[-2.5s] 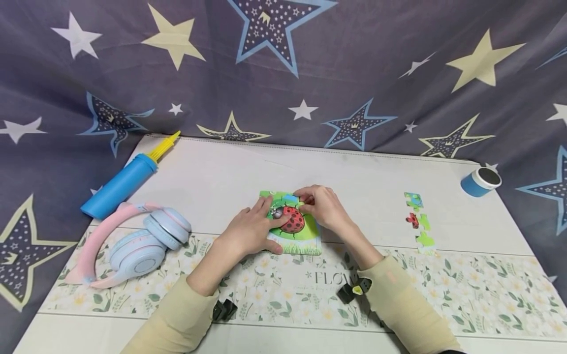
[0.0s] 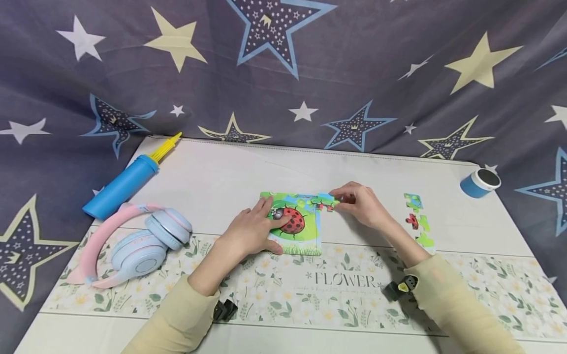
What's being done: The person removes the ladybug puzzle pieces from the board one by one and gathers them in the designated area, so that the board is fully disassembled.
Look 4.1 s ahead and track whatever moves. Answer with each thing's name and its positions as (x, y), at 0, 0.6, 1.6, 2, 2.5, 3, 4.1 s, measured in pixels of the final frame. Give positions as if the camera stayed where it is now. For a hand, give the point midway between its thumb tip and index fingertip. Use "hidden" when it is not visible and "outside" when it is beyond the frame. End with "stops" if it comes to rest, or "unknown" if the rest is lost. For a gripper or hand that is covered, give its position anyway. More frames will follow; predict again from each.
blue, green and red puzzle piece: (324, 201) (343, 200) (373, 194) (378, 195) (381, 198) stops
right hand: (326, 201) (344, 200) (374, 194) (379, 194) (383, 198) (383, 199) (382, 191)

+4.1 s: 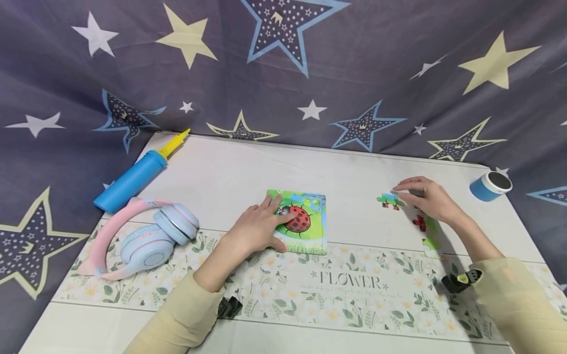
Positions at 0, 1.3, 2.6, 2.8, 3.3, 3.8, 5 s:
left hand: (285, 231) (281, 217) unknown
right hand: (390, 192) (318, 185) (289, 210) (289, 211) (289, 214) stops

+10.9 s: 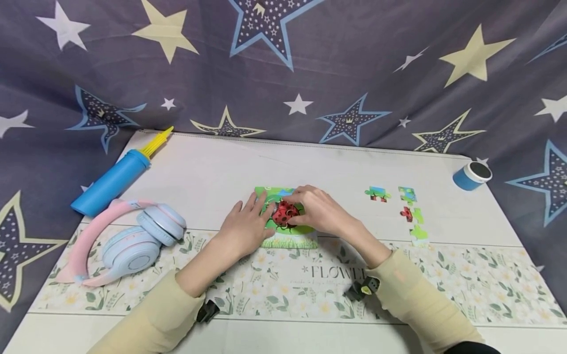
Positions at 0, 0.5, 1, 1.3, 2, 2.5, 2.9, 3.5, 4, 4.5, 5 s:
red black-spotted puzzle piece: (284, 212) (284, 212) (288, 206) (293, 205) (313, 200) (330, 201) (344, 204) (369, 208) (378, 209) (380, 213) (381, 213)
right hand: (280, 211) (278, 209) (285, 199) (290, 200) (312, 199) (330, 199) (344, 201) (369, 208) (377, 210) (379, 214) (379, 214)

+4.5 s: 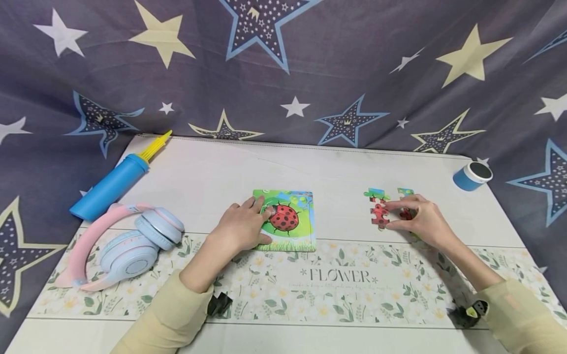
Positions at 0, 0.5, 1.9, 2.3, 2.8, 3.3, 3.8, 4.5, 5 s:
right hand: (378, 216) (378, 216) (289, 210) (279, 224) (277, 231) (278, 235) stops

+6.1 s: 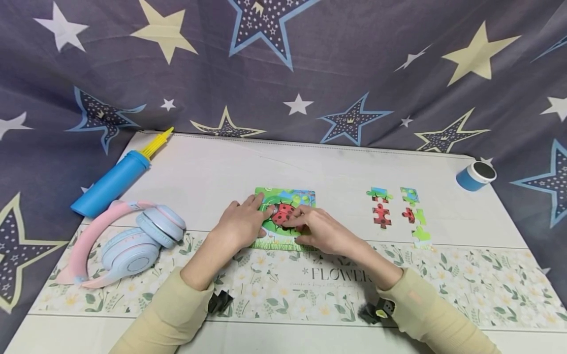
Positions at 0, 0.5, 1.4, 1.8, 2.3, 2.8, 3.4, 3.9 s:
green and white grass puzzle piece: (285, 235) (287, 234) (321, 233) (344, 233) (368, 236) (385, 239) stops
right hand: (281, 232) (285, 227) (321, 226) (345, 227) (368, 232) (383, 234) (385, 237) (384, 228)

